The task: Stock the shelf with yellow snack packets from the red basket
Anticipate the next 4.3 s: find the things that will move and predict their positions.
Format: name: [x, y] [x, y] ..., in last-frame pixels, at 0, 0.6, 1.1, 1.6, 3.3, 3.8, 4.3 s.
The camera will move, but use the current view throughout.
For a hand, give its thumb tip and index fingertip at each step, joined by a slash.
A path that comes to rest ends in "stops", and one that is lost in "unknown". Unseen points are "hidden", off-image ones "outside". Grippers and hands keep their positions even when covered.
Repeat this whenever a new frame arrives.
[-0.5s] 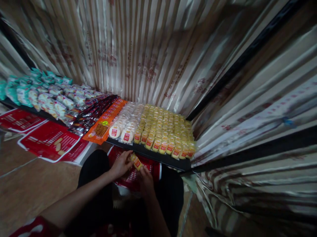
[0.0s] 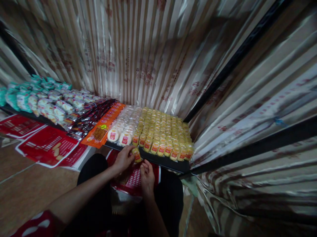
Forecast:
yellow snack packet with red label: [137, 156] [142, 143] [142, 144] stops
left hand: [133, 155]/[135, 148] [138, 145]/[143, 137] [137, 151]/[140, 148] [139, 148]/[141, 147] [122, 166]/[121, 162] [121, 167]/[121, 164] [122, 173]/[126, 172]
right hand: [142, 165]/[144, 161] [141, 157]/[140, 150] [144, 157]/[142, 149] [147, 155]/[147, 147] [127, 170]/[125, 170] unknown

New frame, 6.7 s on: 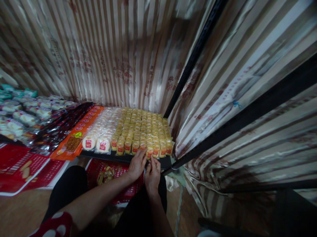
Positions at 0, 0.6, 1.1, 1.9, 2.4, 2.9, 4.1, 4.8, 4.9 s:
yellow snack packet with red label: hidden hidden hidden hidden hidden hidden [148, 165] [169, 152] [169, 152]
left hand: [145, 157]/[148, 150] [146, 162]/[150, 153] [144, 166]/[148, 155] [114, 175]/[112, 175] unknown
right hand: [151, 164]/[150, 155] [150, 164]/[151, 154] [147, 167]/[147, 159] [111, 182]/[108, 180] unknown

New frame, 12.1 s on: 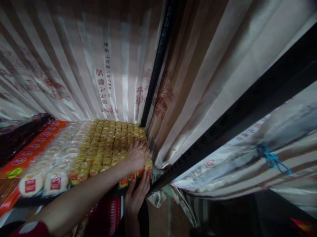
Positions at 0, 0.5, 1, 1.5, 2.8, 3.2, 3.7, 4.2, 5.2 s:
left hand: [148, 153]/[148, 147] [150, 149]/[147, 144] [150, 144]/[147, 137] [150, 137]/[146, 132] [112, 203]/[124, 189] [112, 204]/[122, 189] [114, 202]/[122, 191] [100, 203]/[110, 191] [74, 201]/[83, 186]
right hand: [136, 180]/[146, 171] [135, 180]/[146, 171] [135, 180]/[145, 171] [135, 180]/[146, 171] [124, 184]/[127, 172] [123, 188]/[127, 175] [120, 192]/[123, 177] [112, 194]/[112, 178] [95, 195]/[92, 179]

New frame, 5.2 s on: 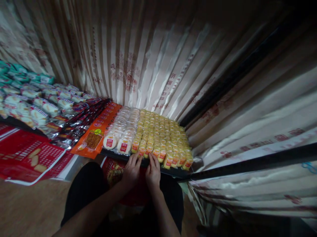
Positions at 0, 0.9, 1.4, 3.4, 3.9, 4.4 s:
left hand: [138, 164]/[143, 157] [133, 162]/[138, 152] [135, 164]/[141, 155] unknown
right hand: [152, 166]/[149, 154] [145, 165]/[142, 153] [166, 173]/[167, 162] unknown

